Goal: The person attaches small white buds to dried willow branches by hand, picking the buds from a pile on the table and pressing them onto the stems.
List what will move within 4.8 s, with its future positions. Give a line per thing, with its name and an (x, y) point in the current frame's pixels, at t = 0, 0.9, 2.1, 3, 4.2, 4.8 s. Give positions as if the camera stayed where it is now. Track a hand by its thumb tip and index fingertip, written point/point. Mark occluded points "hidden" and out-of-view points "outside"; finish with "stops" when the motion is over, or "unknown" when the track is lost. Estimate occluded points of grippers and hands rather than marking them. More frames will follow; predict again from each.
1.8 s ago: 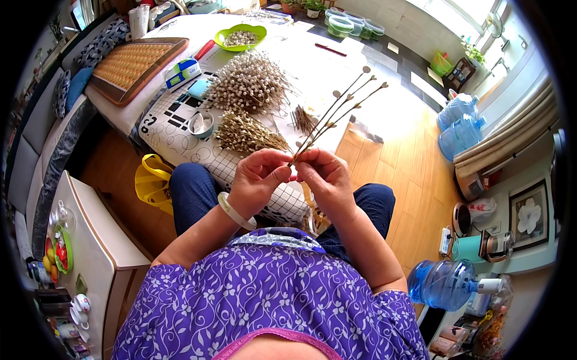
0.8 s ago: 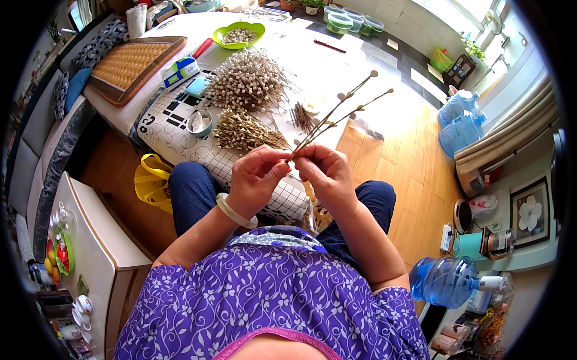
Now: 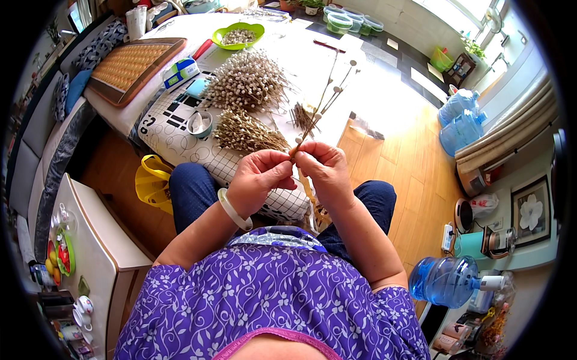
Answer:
willow branch bunch with white buds: (320, 108) (324, 110) (318, 113) (319, 121) (325, 115) (331, 114)
left hand: (284, 163)/(288, 159) (294, 161)/(296, 160) (288, 165)/(304, 169) (294, 181)/(305, 161) (299, 165)/(302, 165) (301, 164)/(302, 164)
right hand: (299, 153)/(295, 154) (304, 148)/(301, 152) (306, 152)/(305, 154) (311, 149)/(308, 152) (305, 155)/(304, 159) (309, 154)/(306, 153)

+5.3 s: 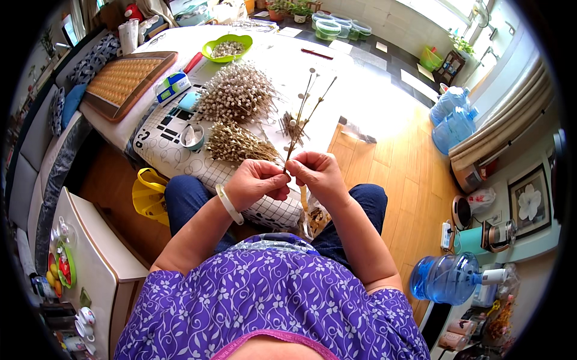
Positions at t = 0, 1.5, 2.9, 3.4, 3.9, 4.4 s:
willow branch bunch with white buds: (301, 121) (273, 134) (273, 124) (264, 135) (265, 133) (280, 138)
tan floral tape strip: (304, 198) (306, 217) (307, 213) (304, 220) (305, 216) (278, 185)
left hand: (287, 177)/(290, 180) (285, 174)/(288, 171) (279, 171)/(283, 165) (268, 176)/(272, 175) (270, 175)/(273, 172) (272, 178)/(273, 178)
right hand: (290, 164)/(288, 167) (283, 180)/(285, 180) (279, 175)/(279, 175) (271, 181)/(272, 178) (273, 181)/(273, 179) (283, 187)/(285, 190)

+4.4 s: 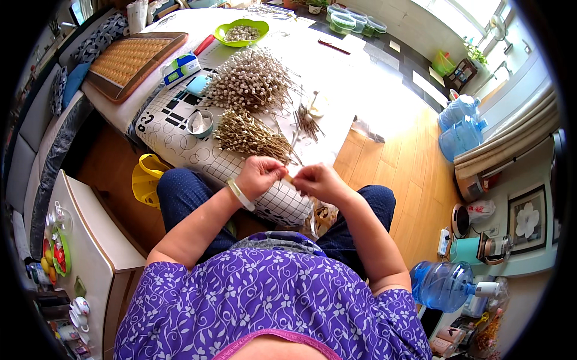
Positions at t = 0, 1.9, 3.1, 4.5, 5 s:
willow branch bunch with white buds: (297, 132) hidden (299, 131) (284, 124) (288, 124)
right hand: (295, 184)/(297, 187) (277, 146)/(281, 144) (279, 159)/(278, 159) (284, 103)/(281, 108) (251, 68)/(264, 65)

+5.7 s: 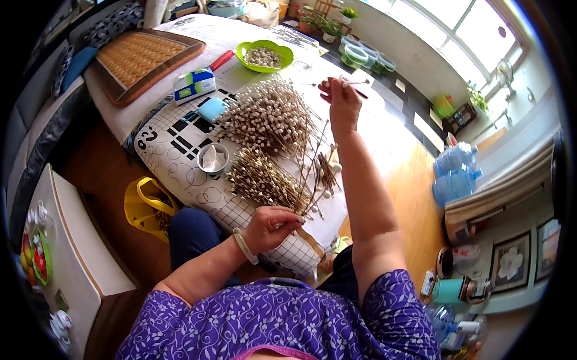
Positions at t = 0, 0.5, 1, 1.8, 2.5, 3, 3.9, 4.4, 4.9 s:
willow branch bunch with white buds: (314, 175) (299, 177) (306, 174) (315, 182) (321, 187) (326, 185) (310, 191) (313, 189) (312, 186)
single stem with a white bud: (347, 83) (324, 190) (325, 195) hidden hidden hidden hidden hidden hidden
right hand: (333, 82)/(328, 81) (325, 171)/(330, 175) (325, 200)/(327, 204) (313, 206)/(313, 204) (307, 207)/(305, 207) (309, 215)/(303, 211) (307, 215)/(304, 216) (308, 214)/(308, 217) (302, 214)/(303, 218)

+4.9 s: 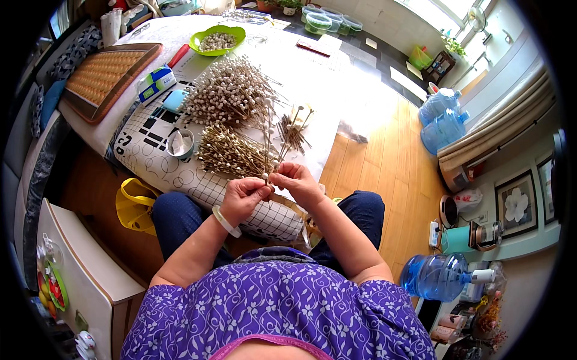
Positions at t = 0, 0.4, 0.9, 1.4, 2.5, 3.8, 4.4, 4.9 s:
willow branch bunch with white buds: (277, 147) (272, 146) (262, 135) (262, 131) (250, 123) (248, 125) (248, 127) (268, 146)
tan floral tape strip: (290, 205) (286, 204) (282, 195) (280, 193) (271, 187) (279, 187) (283, 191) (282, 197)
thin glue stick: hidden hidden hidden (307, 105) (281, 151) (268, 156) (316, 109) hidden
left hand: (268, 191)/(271, 191) (263, 189)/(266, 189) (257, 177)/(260, 177) (259, 176)/(261, 176) (254, 169)/(258, 168) (247, 161)/(252, 159) (247, 168)/(252, 165) (255, 176)/(261, 177)
right hand: (272, 176)/(275, 180) (268, 173)/(267, 174) (296, 141)/(296, 141) (320, 103)/(316, 103) (303, 153)/(296, 151) (288, 159)/(280, 155) (325, 112)/(326, 111) (290, 152)/(283, 148)

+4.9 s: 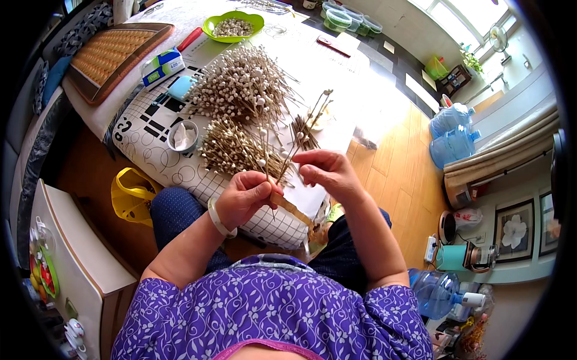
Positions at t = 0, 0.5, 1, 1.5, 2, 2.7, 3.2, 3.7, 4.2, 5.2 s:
willow branch bunch with white buds: (284, 151) (312, 175) (336, 179) (323, 183) (319, 178) (316, 171) (321, 173) (326, 179) (327, 183) (321, 174)
tan floral tape strip: (294, 210) (301, 238) (307, 243) (310, 246) (307, 245) (303, 243) (299, 241) (297, 240) (294, 238) (285, 214)
left hand: (266, 183)/(273, 185) (276, 214)/(288, 222) (288, 218)/(292, 220) (297, 222)/(301, 223) (297, 219)/(301, 222) (300, 225)/(301, 217) (297, 227)/(299, 218) (290, 227)/(298, 223) (283, 226)/(284, 218) (275, 212)/(277, 206)
right hand: (307, 161)/(300, 154) (319, 180)/(315, 185) (349, 181)/(347, 181) (325, 197)/(320, 200) (312, 198)/(312, 201) (307, 195)/(308, 200) (308, 197)/(307, 201) (311, 198)/(307, 196) (310, 198)/(305, 191) (285, 211)/(281, 209)

